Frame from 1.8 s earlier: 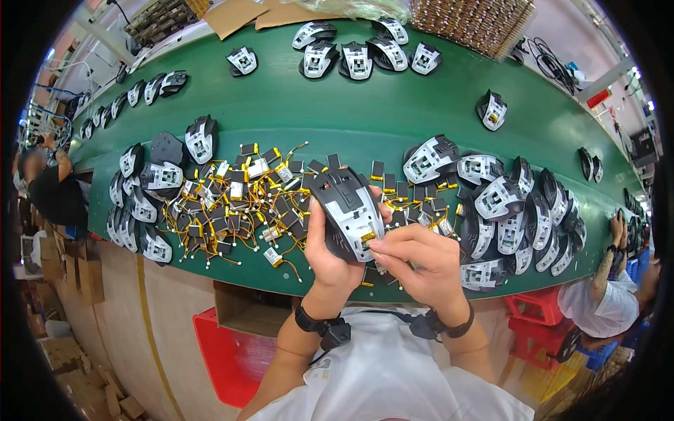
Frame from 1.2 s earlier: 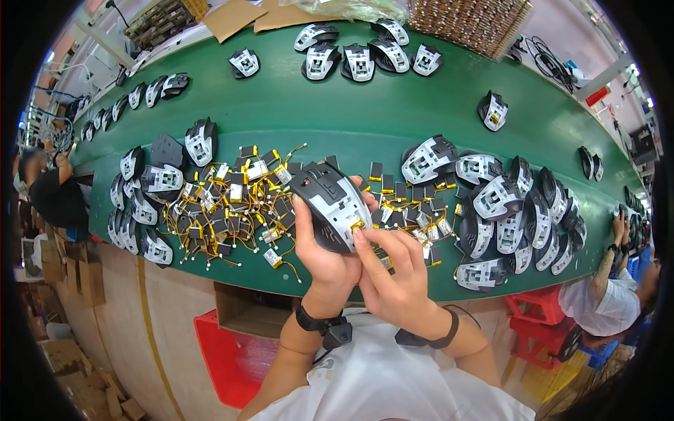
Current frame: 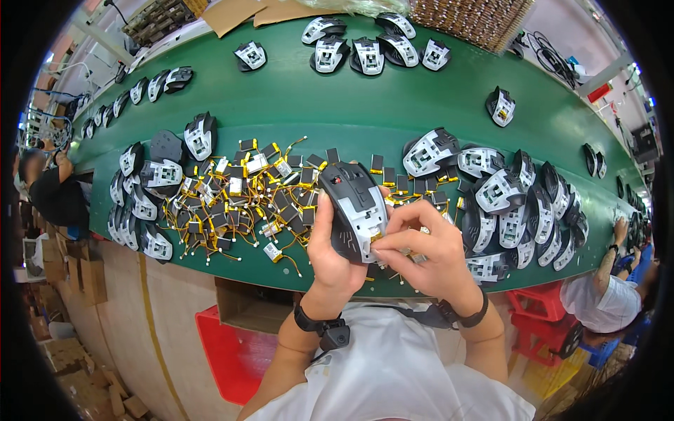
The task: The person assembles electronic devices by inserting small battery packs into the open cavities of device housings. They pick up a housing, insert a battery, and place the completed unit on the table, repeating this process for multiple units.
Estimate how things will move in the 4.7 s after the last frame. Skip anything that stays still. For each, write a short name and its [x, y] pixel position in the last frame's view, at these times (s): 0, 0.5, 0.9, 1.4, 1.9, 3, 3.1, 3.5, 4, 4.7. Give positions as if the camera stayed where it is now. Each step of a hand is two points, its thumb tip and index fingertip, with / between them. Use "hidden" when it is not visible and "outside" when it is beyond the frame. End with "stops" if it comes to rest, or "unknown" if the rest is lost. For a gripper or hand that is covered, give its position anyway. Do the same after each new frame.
black and silver mouse housing with battery: [354, 210] [346, 206] [349, 206] [359, 210] [367, 216] [374, 211] [376, 213] [363, 209] [362, 207] [421, 181]
left hand: [313, 194]/[361, 174] [307, 191]/[355, 172] [308, 193]/[357, 170] [317, 194]/[370, 173] [326, 199]/[372, 175] [333, 189]/[383, 175] [335, 193]/[382, 176] [321, 190]/[374, 175] [318, 188]/[372, 170] [394, 171]/[419, 156]
right hand: [380, 256]/[381, 243] [378, 257]/[368, 237] [385, 265]/[377, 246] [391, 262]/[376, 246] [392, 268]/[393, 254] [395, 261]/[397, 248] [396, 255]/[399, 241] [389, 259]/[381, 248] [404, 266]/[398, 235] [412, 226]/[429, 146]

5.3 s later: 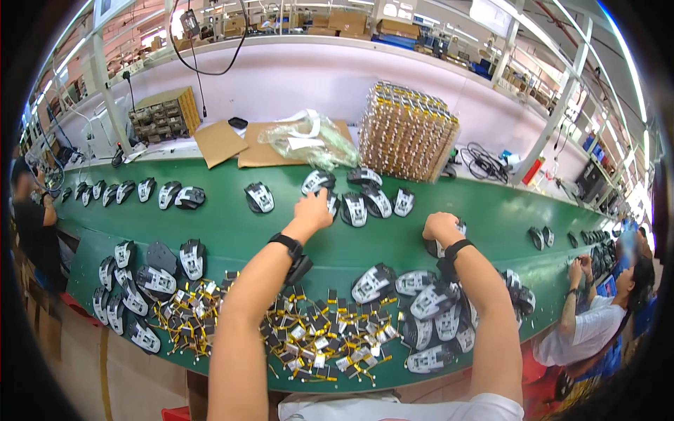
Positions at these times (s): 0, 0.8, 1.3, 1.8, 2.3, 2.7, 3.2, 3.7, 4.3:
black and silver mouse housing with battery: [444, 236] [462, 240] stops
black and silver mouse housing: [326, 206] [365, 190] [372, 195] [310, 202] [171, 223] [122, 231] [109, 269] [103, 270] hidden
black and silver mouse housing: [354, 208] [378, 187] [382, 199] [317, 207] [169, 226] [133, 236] [118, 267] [116, 273] hidden
black and silver mouse housing: [377, 202] [390, 197] [393, 207] [331, 209] [173, 230] [147, 241] [127, 267] [131, 273] [142, 265]
black and silver mouse housing: [403, 202] [400, 207] [401, 212] [335, 214] [159, 238] [145, 243] [132, 258] [122, 271] hidden
left hand: [334, 217]/[322, 193] [382, 213]/[361, 183] [380, 207]/[363, 188] [315, 182]/[303, 168] [167, 213]/[166, 197] [108, 220]/[116, 212] [91, 249]/[106, 249] [99, 255]/[100, 257] [99, 261]/[86, 261]
right hand: [429, 233]/[434, 219] [382, 201]/[387, 181] [394, 201]/[393, 184] [336, 190]/[327, 180] [164, 246]/[156, 233] [139, 251]/[138, 240] [127, 268]/[119, 249] [133, 280]/[123, 255] [138, 242]/[143, 221]

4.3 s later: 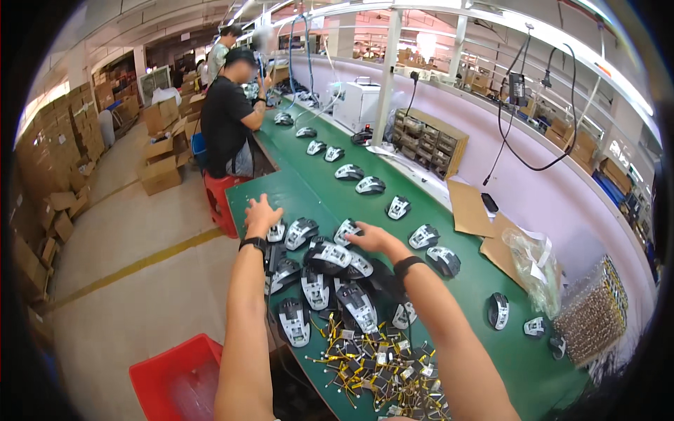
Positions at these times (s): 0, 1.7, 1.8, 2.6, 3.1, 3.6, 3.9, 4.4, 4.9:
black and silver mouse housing: [535, 326] [556, 326] [560, 331] [550, 349] [544, 357] [551, 388] [564, 418] hidden hidden
black and silver mouse housing: [557, 347] hidden hidden [547, 369] [548, 384] [548, 402] outside hidden hidden
black and silver mouse housing: [498, 310] [498, 310] [498, 310] [498, 310] [552, 344] [555, 333] [557, 327] [556, 335] [548, 328]
black and silver mouse housing: [443, 261] [450, 270] [445, 269] [499, 311] [530, 346] hidden hidden hidden hidden
left hand: [282, 211]/[265, 196] [430, 272]/[445, 259] [429, 272]/[445, 259] [494, 324]/[493, 306] [524, 353]/[534, 338] [528, 354]/[542, 328] [532, 344]/[544, 321] [531, 348]/[540, 330] [538, 340]/[540, 331]
right hand: [345, 238]/[358, 222] [542, 337]/[555, 315] [553, 342]/[567, 321] [545, 362]/[557, 340] [534, 367]/[539, 358] [542, 394]/[547, 373] outside/[563, 402] unknown

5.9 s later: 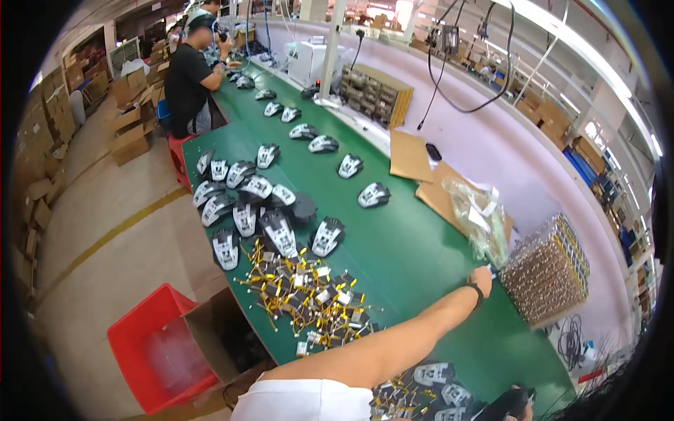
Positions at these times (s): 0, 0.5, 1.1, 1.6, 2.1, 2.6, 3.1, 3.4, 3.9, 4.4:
black and silver mouse housing: [503, 406] [490, 392] [467, 350] [308, 162] [265, 171] [256, 173] [256, 173] hidden hidden hidden
black and silver mouse housing: [493, 416] [498, 398] [475, 368] [327, 182] [281, 188] hidden hidden hidden hidden hidden
black and silver mouse housing: [488, 273] [478, 262] [452, 199] [240, 125] [230, 157] [227, 156] [228, 155] [228, 155] hidden hidden
black and silver mouse housing: [374, 195] [374, 195] [374, 195] [374, 195] [374, 195] [374, 195] [374, 195] [374, 195] [386, 206] [400, 335]
left hand: [484, 284]/[481, 275] [476, 276]/[476, 272] [446, 219]/[435, 196] [245, 139]/[228, 130] [235, 163]/[221, 156] [236, 156]/[225, 159] [229, 158]/[225, 159] [307, 152]/[303, 147] [386, 213]/[389, 190] [393, 308]/[415, 288]
right hand: [504, 420]/[514, 397] [494, 400]/[503, 374] [477, 354]/[474, 315] [302, 170]/[311, 148] [261, 183]/[275, 174] [232, 168]/[245, 154] [279, 175]/[286, 165] [437, 277]/[439, 275] outside outside

